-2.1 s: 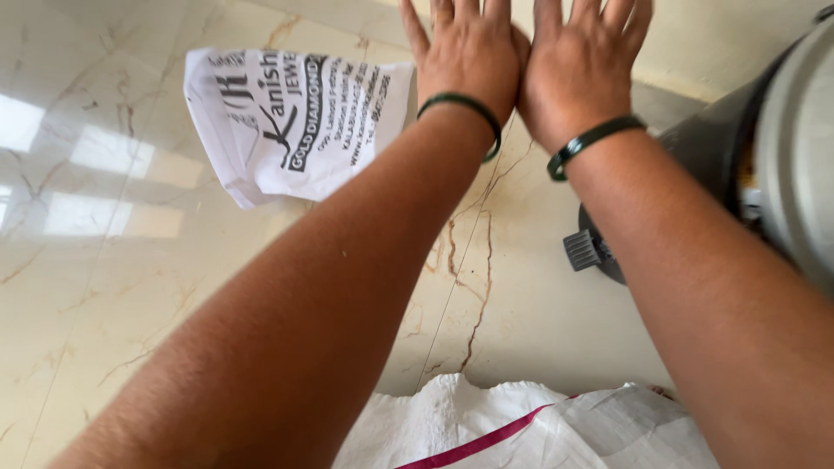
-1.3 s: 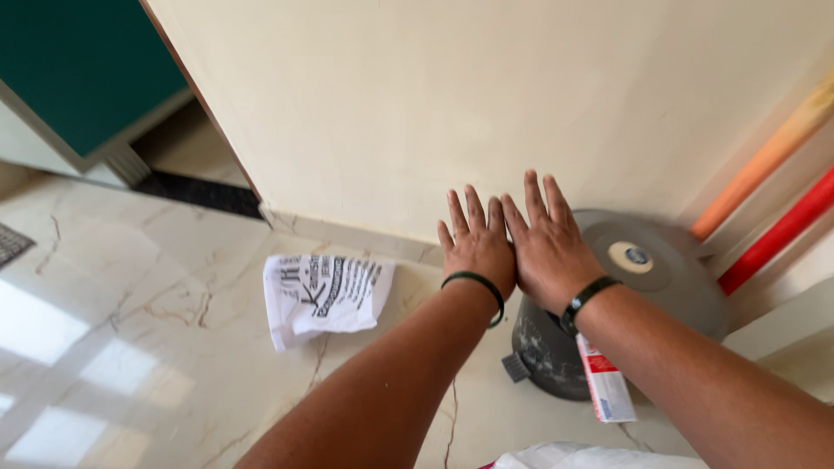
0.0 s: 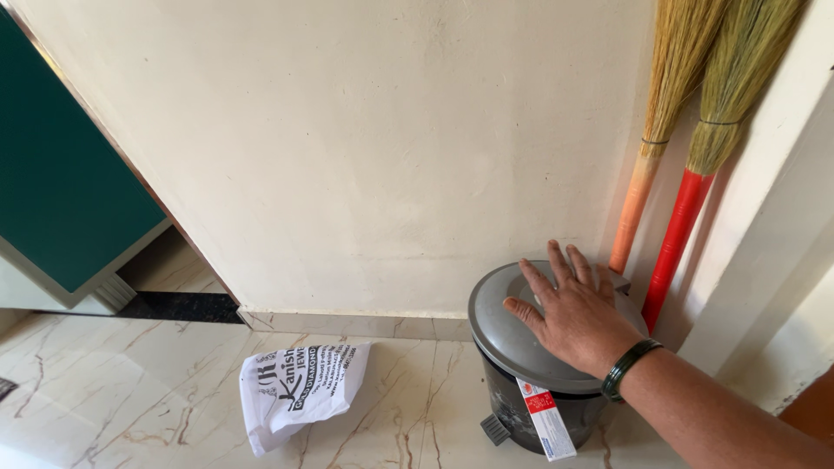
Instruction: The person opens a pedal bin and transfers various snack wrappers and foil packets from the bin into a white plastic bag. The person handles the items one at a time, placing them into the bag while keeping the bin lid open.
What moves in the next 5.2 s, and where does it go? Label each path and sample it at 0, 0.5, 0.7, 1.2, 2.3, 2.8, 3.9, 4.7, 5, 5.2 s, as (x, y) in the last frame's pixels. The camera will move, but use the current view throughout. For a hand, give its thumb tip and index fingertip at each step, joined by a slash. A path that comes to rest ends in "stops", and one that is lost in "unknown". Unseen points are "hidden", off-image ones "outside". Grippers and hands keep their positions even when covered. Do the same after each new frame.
grey pedal bin lid: (541, 326) (541, 326) (541, 326) (541, 326) (563, 292) (544, 296) (456, 288) (541, 230) stops
left hand: outside/(513, 441) (498, 452)/(508, 414) (503, 436)/(511, 405) (546, 376)/(553, 361) (519, 312)/(493, 297) (480, 342)/(474, 341) (405, 293)/(400, 280) (452, 315)/(444, 299) (441, 319)/(447, 315) (443, 323)/(449, 316)
right hand: (510, 305)/(524, 262) (535, 285)/(552, 247) (534, 278)/(552, 238) (536, 315)/(555, 283) (544, 326)/(565, 271) (506, 364)/(513, 291) (480, 348)/(451, 264) (585, 229)/(598, 213) (597, 217)/(618, 207) (598, 218)/(619, 209)

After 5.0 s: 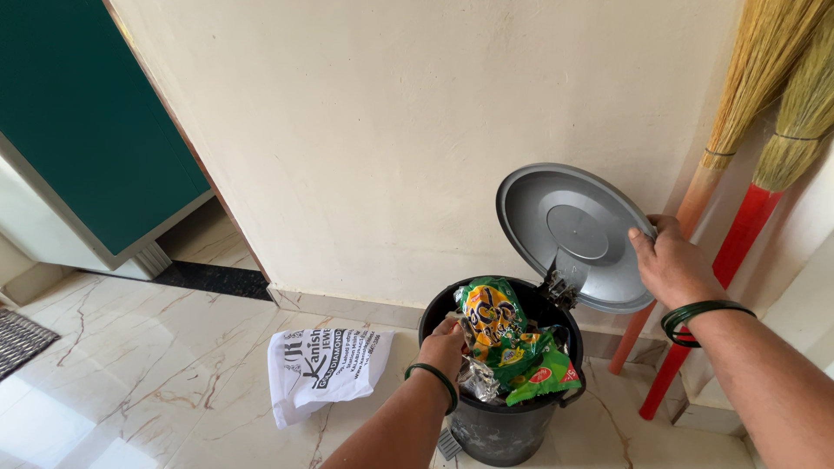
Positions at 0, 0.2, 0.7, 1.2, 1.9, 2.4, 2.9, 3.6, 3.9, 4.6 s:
grey pedal bin lid: (577, 237) (575, 237) (574, 239) (584, 241) (554, 236) (560, 240) stops
left hand: (461, 324)/(467, 321) (463, 327)/(469, 322) (471, 284)/(472, 274) (499, 235)/(506, 198) (486, 229)/(514, 194) (489, 238)/(519, 198) stops
right hand: (631, 231)/(651, 224) (631, 232)/(653, 226) (629, 253)/(665, 272) (643, 255)/(658, 255) (569, 318)/(546, 292) (566, 304)/(548, 289) (561, 310)/(537, 281) (567, 303)/(554, 297) (582, 297)/(576, 299) (574, 311)/(551, 287)

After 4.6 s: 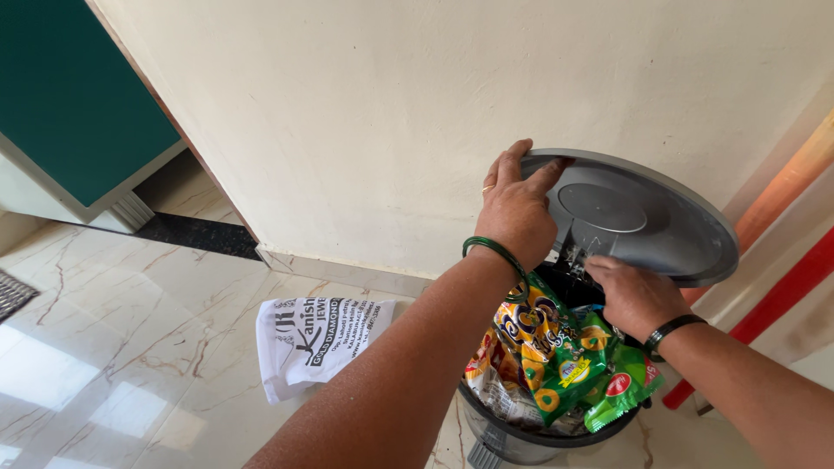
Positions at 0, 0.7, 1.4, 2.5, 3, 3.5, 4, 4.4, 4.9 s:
left hand: (530, 210)/(568, 162) (532, 214)/(566, 170) (533, 221)/(571, 171) (526, 203)/(577, 159) (529, 207)/(578, 160) (523, 207)/(569, 163) (522, 211)/(565, 168) (512, 214)/(552, 171) (528, 206)/(552, 168)
right hand: (613, 295)/(586, 265) (575, 298)/(539, 276) (596, 285)/(566, 264) (613, 299)/(583, 284) (605, 295)/(570, 273) (587, 290)/(556, 278) (557, 293)/(534, 275) (573, 280)/(551, 269) (614, 289)/(591, 272)

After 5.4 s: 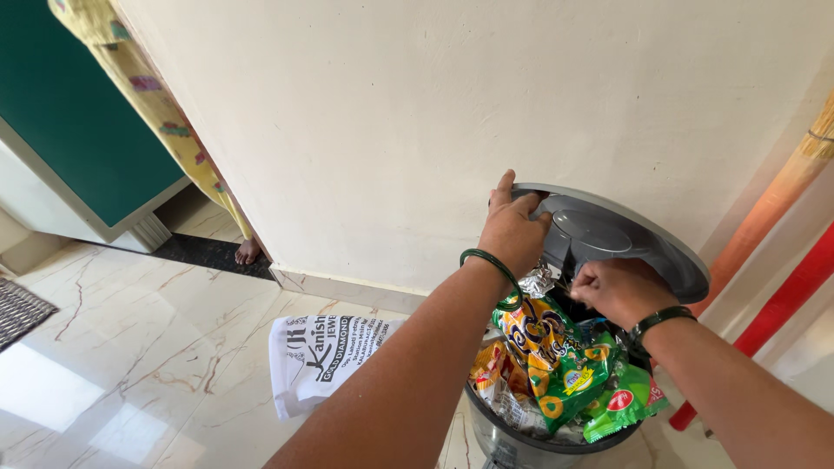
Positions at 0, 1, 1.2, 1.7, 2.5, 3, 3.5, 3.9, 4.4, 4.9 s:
grey pedal bin lid: (603, 238) (594, 231) (596, 233) (606, 249) (600, 249) (596, 251) (600, 248) (596, 254) (586, 276) (590, 273)
crumpled silver foil: (536, 280) (554, 279) (567, 262) (583, 300) (579, 307) stops
left hand: (550, 217)/(547, 198) (543, 206)/(532, 204) (570, 219)/(529, 214) (544, 208)/(534, 208) (518, 236)/(517, 226) (511, 286)/(505, 270) (541, 366)/(521, 327) (548, 374)/(514, 323) (543, 403)/(524, 347) (537, 402)/(512, 356)
right hand: (580, 295)/(584, 289) (563, 262)/(543, 241) (564, 274)/(562, 241) (568, 324)/(560, 300) (578, 284)/(553, 264) (536, 286)/(540, 241) (559, 264)/(554, 253) (569, 282)/(555, 265) (563, 307)/(549, 281) (568, 306)/(567, 281)

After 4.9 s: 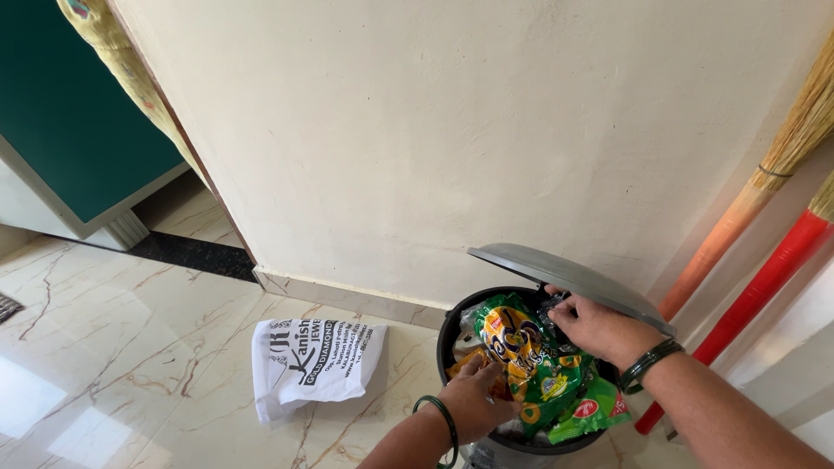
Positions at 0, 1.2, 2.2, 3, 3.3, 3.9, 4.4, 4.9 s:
grey pedal bin lid: (573, 284) (560, 302) (535, 258) (608, 238) (605, 239) stops
green and yellow snack wrapper: (528, 354) (536, 369) (534, 368) (539, 352) (546, 358) stops
left hand: (520, 409)/(495, 364) (524, 339)/(493, 330) (499, 269)/(473, 218) (520, 344)/(491, 303) (521, 321)/(489, 280) (516, 336)/(484, 301) (515, 331)/(485, 301) (523, 314)/(489, 293)
right hand: (551, 315)/(551, 291) (538, 317)/(551, 306) (546, 296)/(525, 266) (651, 248)/(640, 212) (665, 252)/(645, 203) (688, 256)/(639, 203) (661, 260)/(634, 231) (652, 262)/(629, 236)

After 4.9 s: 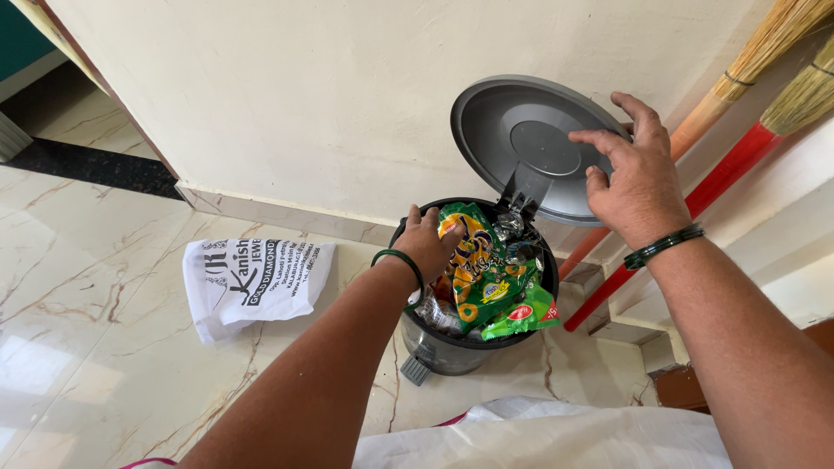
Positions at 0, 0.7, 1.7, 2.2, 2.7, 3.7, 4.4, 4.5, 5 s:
grey pedal bin lid: (545, 150) (542, 154) (545, 154) (544, 153) (543, 154) (569, 154) (591, 159) (595, 158) (600, 158)
left hand: (462, 229)/(430, 209) (464, 225)/(436, 207) (468, 223)/(438, 205) (468, 223)/(438, 206) (468, 231)/(439, 211) (444, 296)/(419, 262) (515, 201)/(497, 121) (527, 181)/(543, 91) (520, 164)/(611, 76)
right hand: (593, 172)/(574, 143) (589, 180)/(570, 150) (591, 182)/(573, 152) (590, 184)/(572, 153) (589, 185)/(572, 154) (649, 157)/(605, 132) (651, 140)/(630, 141) (651, 140)/(636, 135) (712, 117)/(699, 113)

